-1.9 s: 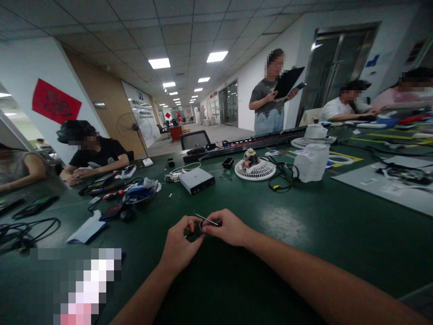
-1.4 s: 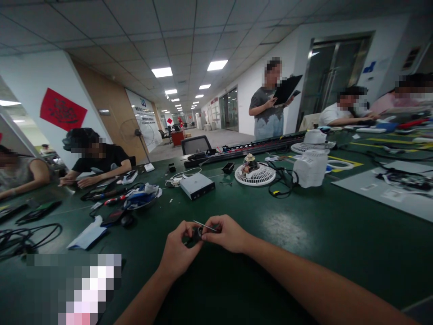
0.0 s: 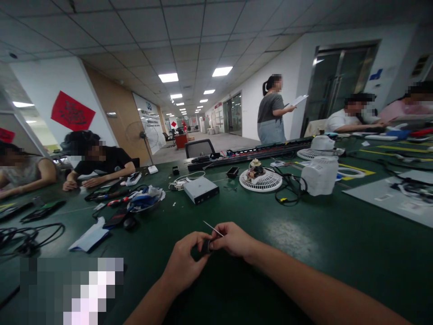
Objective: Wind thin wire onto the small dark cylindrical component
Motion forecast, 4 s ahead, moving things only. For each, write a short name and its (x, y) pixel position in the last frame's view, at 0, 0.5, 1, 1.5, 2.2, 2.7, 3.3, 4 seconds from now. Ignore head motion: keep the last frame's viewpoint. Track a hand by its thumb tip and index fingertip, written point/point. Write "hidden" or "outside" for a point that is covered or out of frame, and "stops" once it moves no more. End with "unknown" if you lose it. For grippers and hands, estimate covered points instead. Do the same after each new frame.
small dark cylindrical component: (202, 246) (200, 239) (199, 244) (200, 248) (203, 246) (191, 240) (200, 245) (205, 251)
small thin screwdriver: (218, 232) (216, 225) (219, 235) (221, 243) (222, 238) (217, 232) (219, 227) (217, 233)
small round metal cap: hidden (205, 238) (205, 241) (209, 242) (213, 244) hidden hidden hidden
left hand: (206, 252)/(200, 254) (201, 244)/(196, 245) (202, 247)/(198, 246) (203, 254)/(201, 249) (205, 253)/(203, 250) (194, 244)/(193, 238) (206, 250)/(205, 241) (208, 254)/(209, 250)
right hand: (211, 249)/(212, 239) (217, 231)/(212, 229) (220, 238)/(213, 235) (222, 245)/(217, 246) (220, 241)/(217, 244) (212, 243)/(213, 239) (211, 243)/(207, 239) (212, 251)/(213, 247)

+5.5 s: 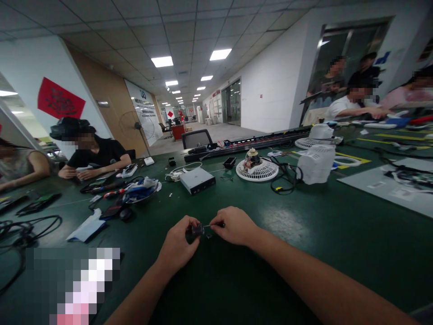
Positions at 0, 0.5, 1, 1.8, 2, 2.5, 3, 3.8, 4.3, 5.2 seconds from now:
small dark cylindrical component: (195, 232) (186, 229) (195, 234) (197, 235) (202, 239) (199, 240) (194, 234) (194, 234) (194, 233) (198, 236)
small round metal cap: (208, 233) (206, 231) (203, 229) (202, 234) (202, 233) (201, 232) (200, 231) (200, 232) (216, 244) hidden
left hand: (197, 236)/(199, 230) (188, 232)/(189, 225) (200, 239)/(199, 228) (203, 240)/(200, 229) (198, 245)/(205, 241) (201, 243)/(201, 240) (195, 237)/(194, 234) (195, 239)/(194, 237) (196, 237)/(195, 235) (206, 241)/(198, 239)
right hand: (214, 228)/(210, 228) (204, 228)/(204, 225) (204, 232)/(201, 229) (203, 235)/(203, 232) (205, 240)/(206, 231) (204, 234)/(201, 226) (214, 227)/(210, 227) (214, 230)/(210, 232) (215, 225)/(215, 226) (207, 230)/(204, 229)

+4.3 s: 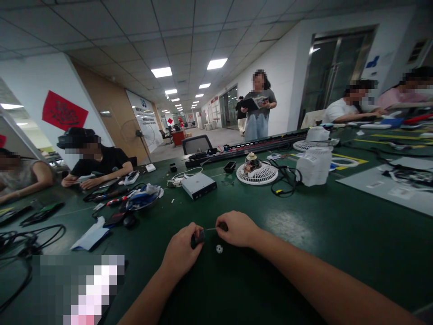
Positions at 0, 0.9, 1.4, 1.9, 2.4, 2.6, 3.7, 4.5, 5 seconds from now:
small round metal cap: (219, 248) hidden hidden (206, 241) (206, 240) (206, 239) (203, 234) hidden hidden
left hand: (199, 242)/(198, 240) (210, 245)/(202, 243) (209, 249)/(200, 250) (206, 245)/(198, 248) (205, 244)/(196, 249) (206, 245)/(197, 249) (199, 242)/(194, 243) stops
right hand: (218, 230)/(217, 231) (209, 235)/(207, 234) (211, 244)/(211, 238) (207, 241)/(211, 237) (209, 240)/(210, 233) (208, 240)/(209, 234) (216, 232)/(210, 232) (218, 239)/(212, 239) (216, 236)/(209, 236)

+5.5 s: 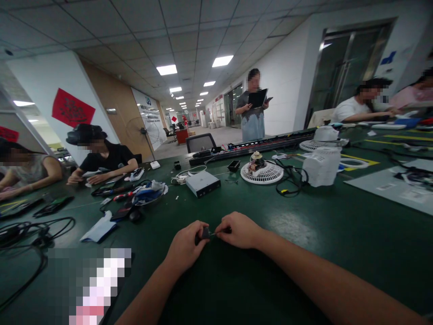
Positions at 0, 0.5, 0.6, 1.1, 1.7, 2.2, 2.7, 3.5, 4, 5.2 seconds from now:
small dark cylindrical component: (203, 235) (200, 232) (197, 231) (198, 232) (205, 237) (209, 242) (196, 232) (203, 234) (195, 230) (206, 234)
small thin screwdriver: (222, 231) (224, 219) (222, 221) (221, 218) (221, 218) (218, 228) (220, 223) (223, 226) (218, 231) (215, 219)
small round metal cap: (212, 237) (213, 237) (213, 237) (210, 230) hidden hidden (203, 229) (216, 232) hidden (211, 234)
left hand: (205, 240)/(201, 240) (201, 237)/(200, 235) (199, 235)/(198, 233) (201, 237)/(204, 226) (209, 243)/(209, 237) (210, 249)/(205, 244) (199, 234)/(197, 231) (204, 239)/(204, 234) (201, 235)/(200, 227) (209, 239)/(211, 229)
right hand: (220, 235)/(214, 235) (220, 222)/(225, 228) (216, 224)/(218, 228) (214, 230)/(212, 226) (212, 237)/(213, 232) (217, 235)/(215, 235) (223, 226)/(218, 225) (223, 229)/(220, 229) (216, 238)/(217, 235) (212, 236)/(214, 228)

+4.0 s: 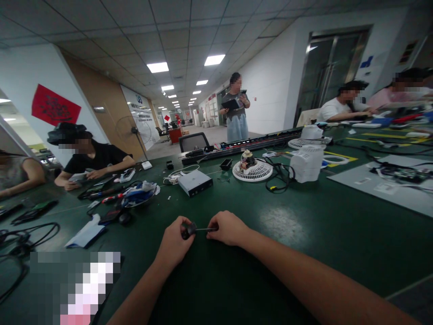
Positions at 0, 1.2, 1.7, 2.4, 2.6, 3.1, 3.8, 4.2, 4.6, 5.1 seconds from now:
small dark cylindrical component: (187, 230) (198, 234) (197, 235) (195, 233) (197, 235) (194, 231) (192, 233) (191, 233) (190, 229) (183, 230)
small thin screwdriver: (210, 229) (207, 218) (210, 219) (208, 224) (208, 218) (207, 218) (210, 223) (209, 227) (216, 217) (205, 230)
left hand: (193, 234)/(192, 226) (201, 238)/(202, 228) (200, 240)/(205, 228) (201, 239)/(204, 227) (201, 238)/(202, 230) (198, 236)/(201, 226) (193, 239)/(196, 225) (187, 240)/(195, 227) (181, 237)/(194, 225) (179, 236)/(186, 224)
right hand: (208, 237)/(209, 233) (203, 235)/(205, 227) (202, 233)/(204, 231) (202, 234)/(204, 230) (200, 237)/(202, 230) (200, 229)/(199, 225) (212, 226)/(205, 226) (212, 227)/(205, 227) (214, 217)/(214, 220) (202, 236)/(197, 232)

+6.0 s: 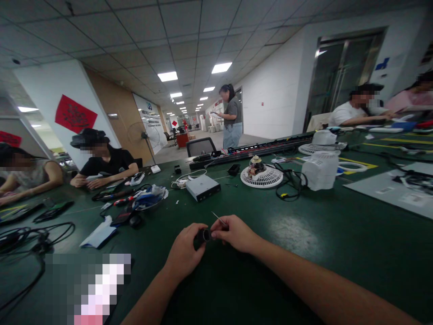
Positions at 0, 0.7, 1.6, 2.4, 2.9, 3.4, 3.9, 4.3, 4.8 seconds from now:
small thin screwdriver: (221, 222) (222, 224) (220, 223) (221, 235) (222, 236) (223, 231) (214, 235) (218, 225) (219, 223)
left hand: (202, 243)/(209, 230) (208, 244)/(205, 238) (207, 243)/(202, 240) (205, 245)/(203, 238) (204, 246)/(204, 239) (204, 245)/(204, 237) (198, 237)/(197, 229) (206, 241)/(204, 230) (211, 245)/(210, 237)
right hand: (212, 235)/(210, 234) (213, 235)/(211, 235) (212, 237)/(211, 230) (223, 236)/(215, 235) (223, 238)/(215, 238) (226, 232)/(224, 234) (213, 245)/(213, 240) (213, 236)/(209, 233) (211, 241)/(215, 237)

